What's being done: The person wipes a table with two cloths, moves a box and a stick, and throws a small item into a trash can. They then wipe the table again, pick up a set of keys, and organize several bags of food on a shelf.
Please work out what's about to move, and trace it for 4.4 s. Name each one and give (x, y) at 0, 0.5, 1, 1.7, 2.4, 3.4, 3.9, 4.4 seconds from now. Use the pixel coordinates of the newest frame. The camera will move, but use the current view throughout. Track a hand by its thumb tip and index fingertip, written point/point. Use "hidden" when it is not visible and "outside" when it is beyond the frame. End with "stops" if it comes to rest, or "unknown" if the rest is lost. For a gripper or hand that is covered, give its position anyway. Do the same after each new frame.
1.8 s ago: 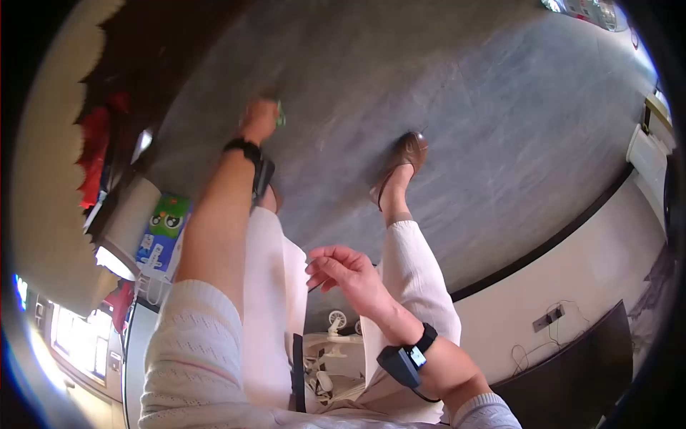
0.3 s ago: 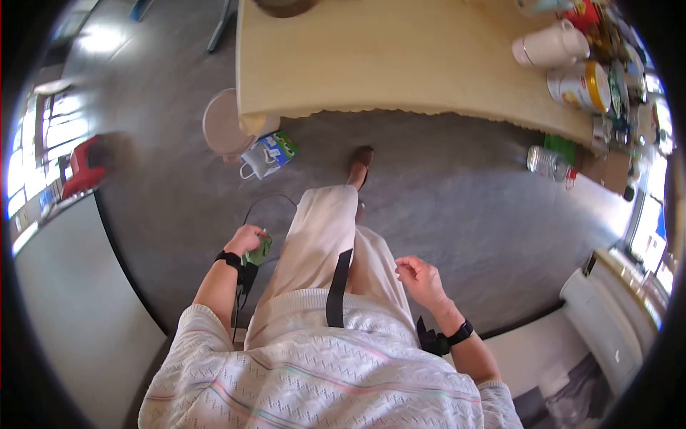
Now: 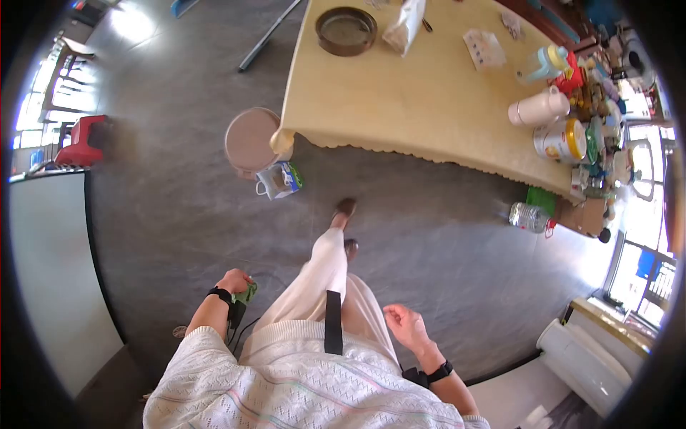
green cloth: (247, 291) (189, 267) (127, 221) (110, 118) outside outside outside outside
left hand: (242, 289)/(252, 284) (184, 268)/(193, 262) (126, 222)/(132, 214) (107, 116)/(115, 111) outside outside outside outside
right hand: (389, 316)/(388, 310) (310, 291)/(314, 285) (152, 181)/(159, 178) (162, 16)/(167, 18) outside outside outside outside

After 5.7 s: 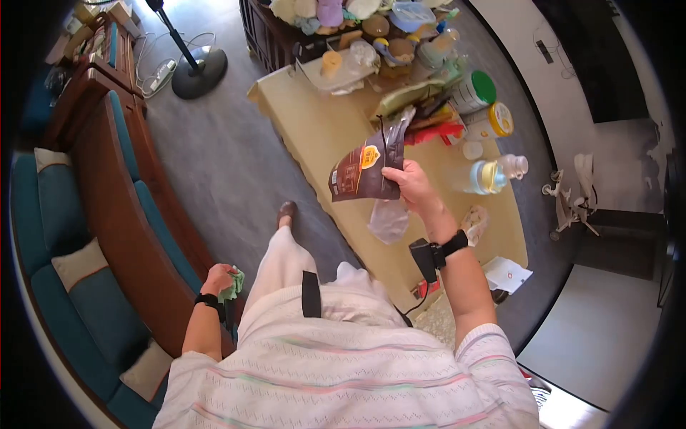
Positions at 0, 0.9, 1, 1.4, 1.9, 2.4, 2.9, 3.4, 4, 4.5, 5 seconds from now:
green cloth: (233, 283) (202, 255) (203, 253) (209, 225) (243, 206) (277, 247) (286, 249) (287, 228) (239, 196) (247, 194) (246, 189)
brown snack pouch: (370, 163) (368, 88) (368, 85) (374, 85) stops
white and clear snack bag: (504, 277) (504, 277) (504, 277) (504, 277) (504, 277) (505, 274) (507, 281) (497, 273) (442, 169) (431, 152) (437, 149)
left hand: (230, 280)/(236, 275) (198, 252)/(207, 247) (199, 249)/(207, 244) (208, 220)/(217, 216) (246, 200)/(254, 197) (276, 242)/(283, 237) (289, 243)/(295, 238) (291, 223)/(296, 223) (242, 191)/(250, 190) (249, 187)/(257, 187) (248, 183)/(257, 183)
right hand: (383, 171)/(374, 165) (368, 83)/(375, 86) (365, 76)/(371, 83) (375, 143)/(382, 145) (499, 288)/(499, 287) (518, 285)/(515, 290) (519, 292)/(516, 292) (523, 285)/(518, 285) (460, 180)/(454, 184) (431, 155)/(428, 161) (449, 148)/(447, 154)

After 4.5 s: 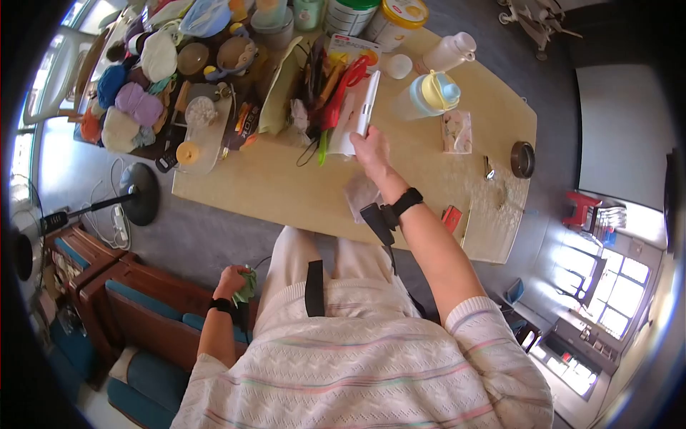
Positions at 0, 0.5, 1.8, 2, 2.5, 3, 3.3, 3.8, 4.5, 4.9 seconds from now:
green cloth: (247, 285) (243, 282) (268, 255) (274, 257) (271, 174) (350, 213) (348, 205) (343, 186) (370, 159) (369, 164)
white and clear snack bag: (355, 114) (358, 107) (356, 130) stops
pale purple cloth: (361, 196) (361, 196) (403, 218) (407, 194) (393, 213) (393, 211) (403, 203) (414, 197) stops
left hand: (243, 280)/(249, 272) (240, 278)/(246, 269) (262, 258)/(267, 244) (268, 259)/(272, 244) (284, 174)/(277, 160) (354, 224)/(363, 213) (346, 201)/(348, 192) (358, 193)/(356, 176) (378, 166)/(385, 153) (375, 181)/(383, 165)
right hand: (353, 132)/(356, 136) (365, 109)/(370, 110) (412, 228)/(410, 212) (415, 205)/(414, 190) (399, 228)/(399, 212) (396, 230)/(397, 212) (411, 221)/(410, 208) (414, 216)/(419, 201) stops

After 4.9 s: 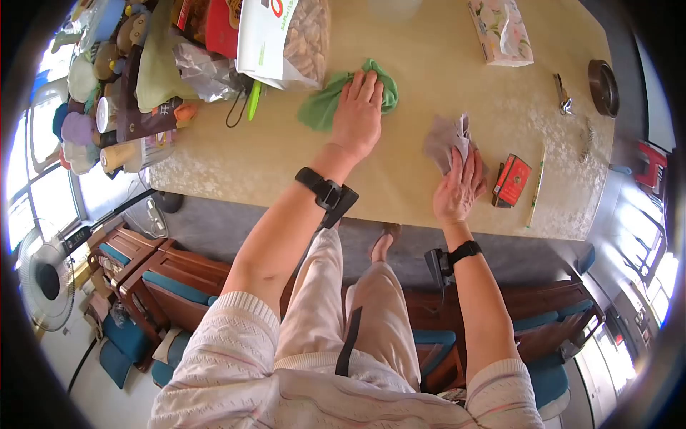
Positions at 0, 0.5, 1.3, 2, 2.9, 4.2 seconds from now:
green cloth: (349, 97) (343, 144) (336, 144) (264, 132) (240, 166) (226, 166)
left hand: (366, 123)/(376, 95) (365, 144)/(371, 118) (359, 154)/(357, 128) (281, 134)/(275, 113) (245, 161)/(237, 147) (238, 165)/(231, 148)

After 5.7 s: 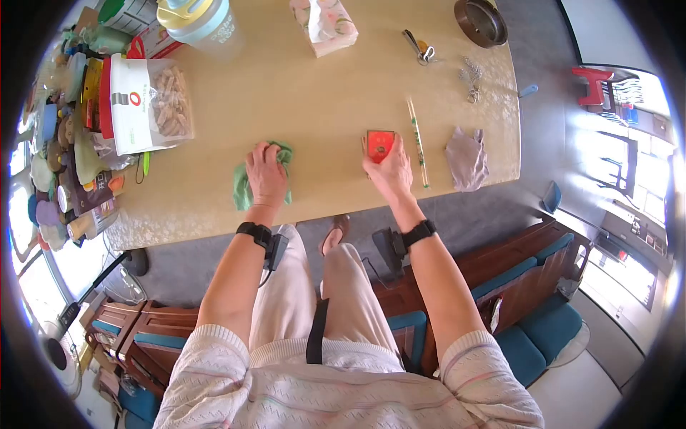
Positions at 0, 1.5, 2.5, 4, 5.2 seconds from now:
green cloth: (262, 175) (247, 185) (247, 185) (247, 185) (273, 150)
small red boxes: (379, 147) (186, 192) (221, 101) (221, 90) (222, 91)
left hand: (277, 165)/(278, 149) (179, 199)/(192, 185) (213, 106)/(219, 100) (214, 96)/(210, 90) (284, 163)/(291, 141)
right hand: (365, 161)/(396, 137) (191, 215)/(199, 168) (218, 103)/(226, 111) (309, 123)/(311, 120) (420, 140)/(425, 136)

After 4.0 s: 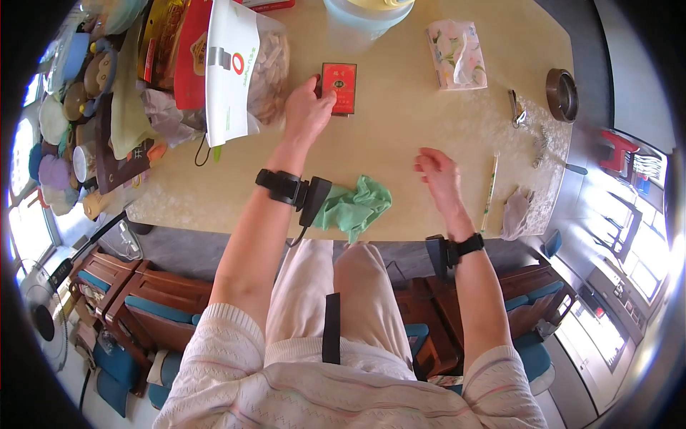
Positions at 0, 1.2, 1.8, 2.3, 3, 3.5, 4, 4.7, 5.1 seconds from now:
green cloth: (354, 207) (374, 170) (280, 167) (279, 167) (294, 173) (500, 172) (499, 184) stops
wrapped chopsticks: (490, 194) (489, 192) (427, 155) (388, 130) (525, 228) (526, 209) (529, 240) (533, 249) (553, 254)
left hand: (331, 93)/(320, 80) (385, 189)/(398, 169) (290, 182)/(291, 154) (292, 180)/(291, 155) (315, 174)/(307, 151) (511, 184)/(518, 164) (522, 238)/(522, 232) (537, 249)/(532, 247) (556, 255)/(552, 254)
right hand: (423, 158)/(420, 152) (488, 189)/(493, 187) (427, 149)/(429, 147) (392, 121)/(393, 121) (518, 218)/(525, 218) (522, 219)/(529, 214) (535, 242)/(533, 242) (538, 252)/(534, 254) (557, 257)/(553, 260)

